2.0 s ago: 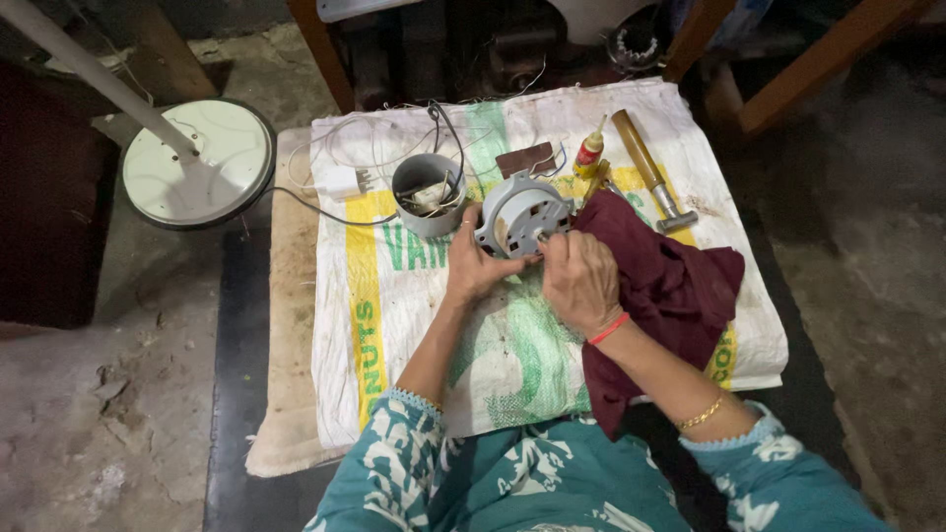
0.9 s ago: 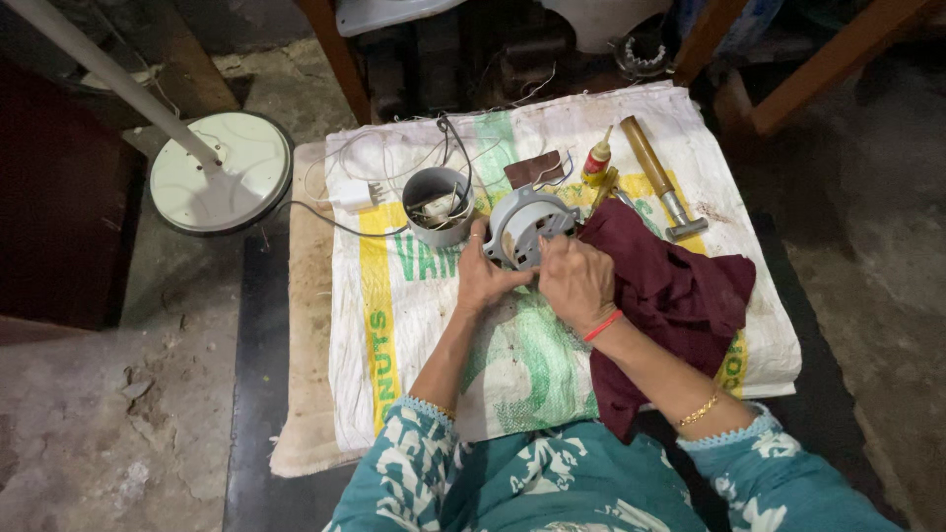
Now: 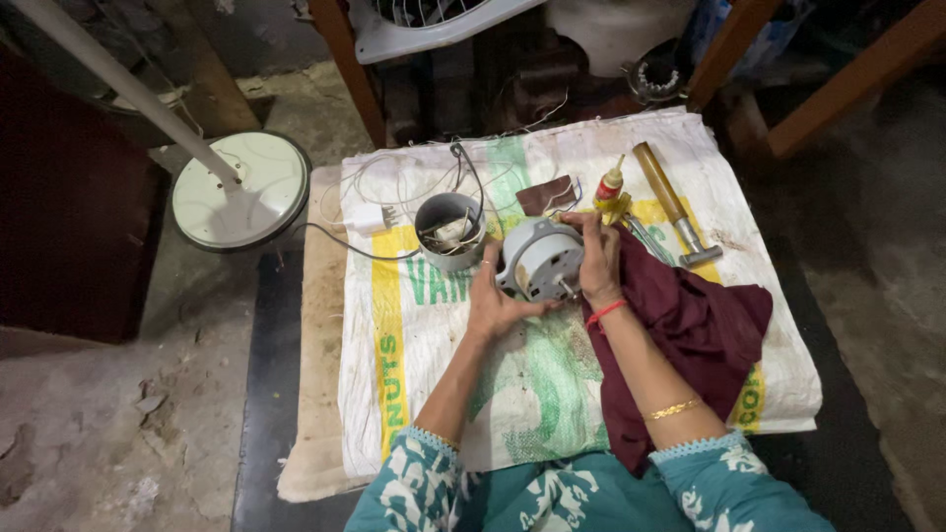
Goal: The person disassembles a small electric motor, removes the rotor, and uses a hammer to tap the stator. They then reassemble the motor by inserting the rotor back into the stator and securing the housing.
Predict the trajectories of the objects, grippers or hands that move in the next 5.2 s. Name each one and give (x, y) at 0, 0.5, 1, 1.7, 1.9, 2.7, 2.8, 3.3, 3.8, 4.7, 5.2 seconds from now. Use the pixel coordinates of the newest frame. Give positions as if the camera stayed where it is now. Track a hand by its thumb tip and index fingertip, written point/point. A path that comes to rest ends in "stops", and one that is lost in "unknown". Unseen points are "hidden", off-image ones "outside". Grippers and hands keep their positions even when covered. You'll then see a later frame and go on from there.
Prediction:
small grey electric motor: (542, 260) (564, 294) (567, 298) (562, 298) (563, 298) (541, 288) (542, 285) stops
left hand: (553, 308)/(510, 246) (554, 320)/(530, 268) (562, 325)/(550, 258) (563, 329)/(554, 258) (560, 331)/(552, 260) (531, 311)/(524, 249) (532, 311)/(526, 250) (536, 310)/(524, 263) (538, 305)/(520, 257) (540, 297)/(523, 256) (539, 298)/(521, 255)
right hand: (592, 217)/(562, 221) (622, 280)/(581, 246) (624, 280)/(576, 253) (624, 275)/(575, 254) (625, 278)/(578, 253) (602, 265)/(573, 246) (615, 246)/(586, 234) (475, 209)/(456, 209) (458, 205)/(462, 201) (573, 290)/(579, 286) (569, 296)/(574, 293)

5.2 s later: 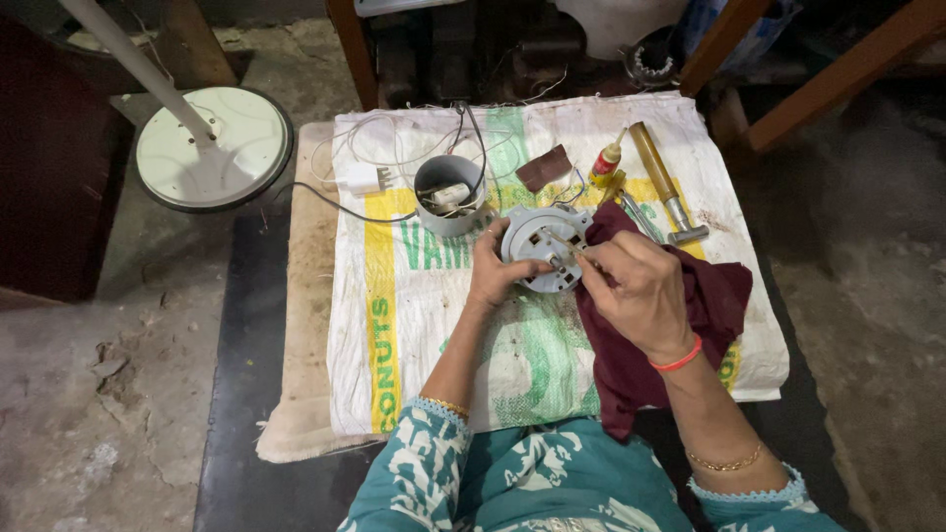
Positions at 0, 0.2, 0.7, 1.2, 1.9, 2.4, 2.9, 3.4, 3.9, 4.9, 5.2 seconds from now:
small grey electric motor: (544, 248) (543, 248) (543, 248) (542, 248) (548, 236) (545, 239) (540, 238) (539, 242) (538, 242) (553, 272) (545, 289)
long thin metal bolt: (563, 244) (560, 242) (556, 243) (552, 241) (593, 265) (590, 261) (586, 253) (579, 262) (577, 260) (580, 306) (572, 322)
left hand: (541, 266)/(523, 223) (542, 267)/(523, 225) (544, 269)/(522, 224) (543, 268)/(523, 222) (558, 273)/(522, 202) (551, 279)/(519, 210) (540, 284)/(533, 206) (543, 282)/(541, 217) (544, 284)/(539, 216) (541, 304)/(530, 238) (543, 309)/(527, 254)
right hand: (583, 259)/(589, 256) (582, 256)/(583, 251) (571, 262)/(570, 260) (560, 252)/(577, 261) (607, 277)/(608, 283) (602, 276)/(601, 277) (604, 276)/(602, 262) (592, 277)/(595, 271) (592, 272)/(593, 268) (585, 313)/(580, 328) (576, 334)/(575, 341)

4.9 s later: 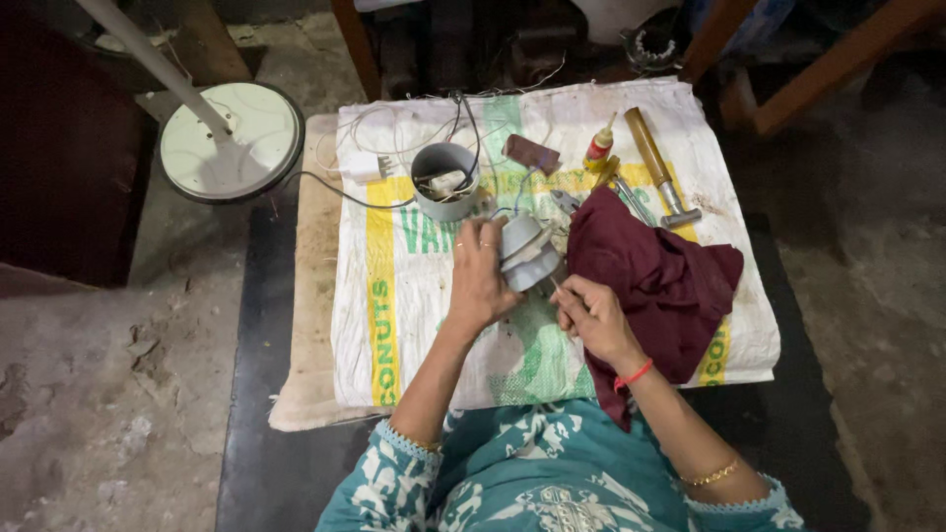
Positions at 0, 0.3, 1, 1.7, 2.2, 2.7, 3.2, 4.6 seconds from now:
small grey electric motor: (526, 251) (517, 267) (507, 246) (502, 239) stops
long thin metal bolt: (556, 285) (550, 304) (601, 242) (586, 243) (576, 243) stops
left hand: (517, 282)/(502, 218) (517, 287)/(498, 234) (510, 275)/(488, 213) (512, 283)/(483, 215) (505, 279)/(485, 207) (508, 277)/(487, 208) (514, 279)/(490, 209) (511, 273)/(479, 207)
right hand: (560, 292)/(557, 307) (551, 313)/(552, 320) (591, 257)/(601, 245) (534, 227)/(511, 194) (511, 214)/(496, 193) (509, 215)/(498, 198) (549, 208)/(519, 197) (555, 235)/(553, 202)

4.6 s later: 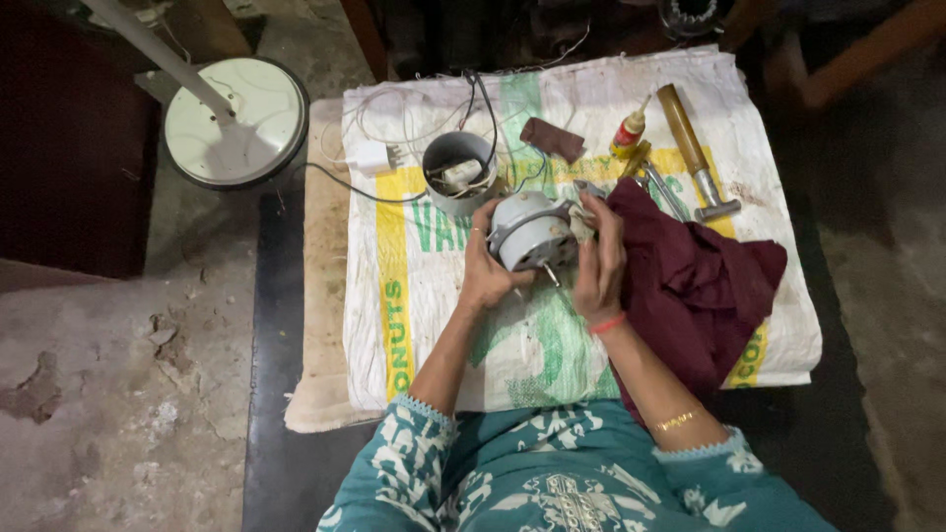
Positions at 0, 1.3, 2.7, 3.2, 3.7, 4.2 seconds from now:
small grey electric motor: (531, 232) (534, 232) (534, 228) (533, 216) (537, 207) (537, 207)
left hand: (539, 273)/(505, 199) (538, 277)/(508, 197) (542, 274)/(507, 195) (548, 248)/(496, 191) stops
right hand: (591, 238)/(589, 198) (548, 270)/(557, 283) (553, 265)/(565, 279) (560, 243)/(569, 258) (561, 241)/(574, 249) (558, 235)/(568, 247)

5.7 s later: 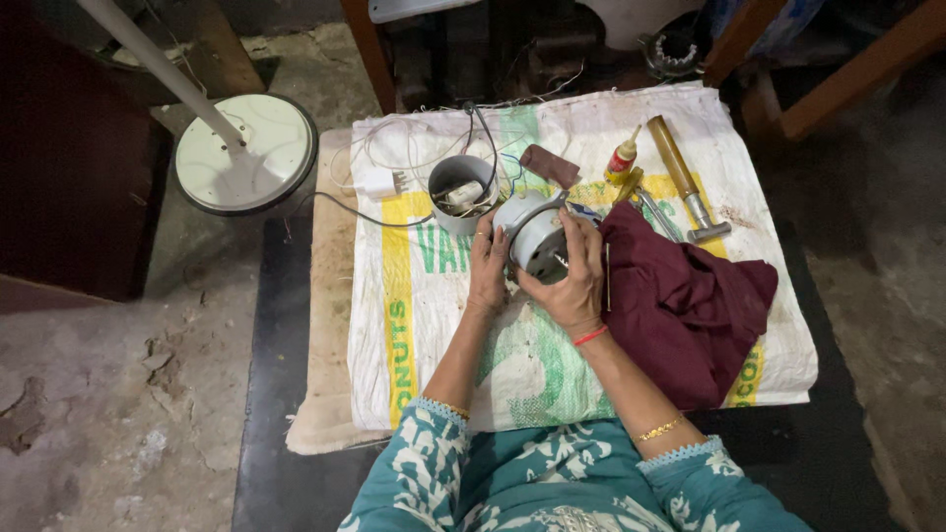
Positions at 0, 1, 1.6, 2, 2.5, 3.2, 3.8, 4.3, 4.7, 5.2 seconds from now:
long thin metal bolt: (608, 273) (608, 273) (606, 263) (595, 252) (554, 258) stops
left hand: (501, 231)/(503, 210) (500, 229)/(506, 212) (500, 227)/(508, 212) (500, 229)/(507, 214) (499, 228)/(507, 212) (501, 229)/(507, 213) (503, 228)/(509, 212) (536, 255)/(482, 222) (560, 283)/(523, 250) (558, 285)/(521, 251)
right hand: (525, 269)/(564, 212) (521, 274)/(558, 211) (591, 284)/(608, 282) (604, 274)/(609, 268) (568, 268)/(569, 264) (561, 264)/(561, 254) (560, 261)/(561, 250) (558, 261)/(561, 253) (560, 255)/(565, 259) (555, 258)/(564, 261)

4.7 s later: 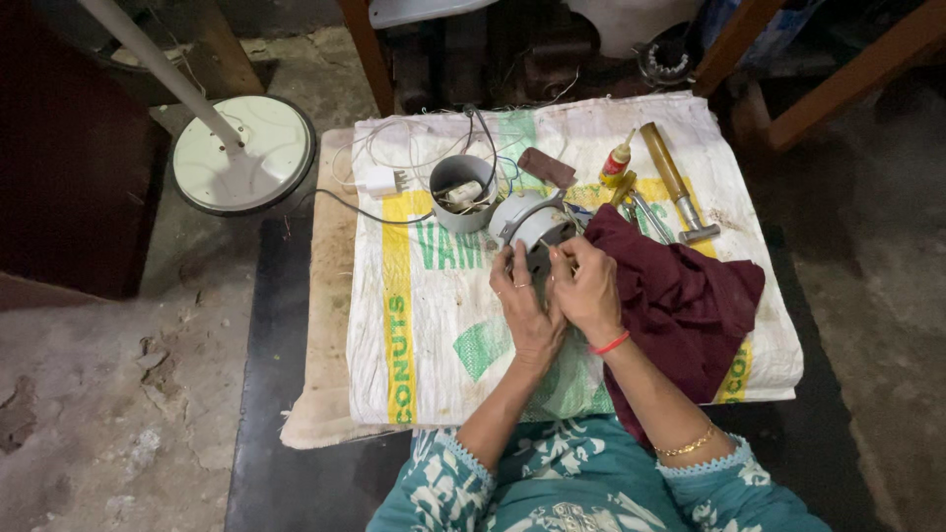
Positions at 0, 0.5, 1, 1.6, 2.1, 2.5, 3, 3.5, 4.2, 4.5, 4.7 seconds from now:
long thin metal bolt: (545, 245) (546, 245) (544, 245) (545, 248) (545, 248) (542, 248) (539, 247) (539, 250) (557, 267) (555, 273) (550, 284)
left hand: (552, 276)/(517, 243) (550, 278)/(515, 245) (550, 285)/(517, 246) (543, 288)/(503, 250) (538, 294)/(498, 251) (496, 256)/(471, 234) (505, 236)/(486, 211) (508, 242)/(490, 217) (510, 236)/(491, 215) (507, 236)/(494, 216) (516, 233)/(512, 215)
right hand: (553, 249)/(558, 253) (549, 251)/(556, 254) (547, 247)/(553, 253) (525, 271)/(567, 211) (512, 266)/(566, 220) (516, 265)/(567, 224) (517, 266)/(567, 221) (515, 268)/(567, 222) (581, 182)/(550, 199) (590, 187)/(542, 199) (621, 195)/(557, 201)

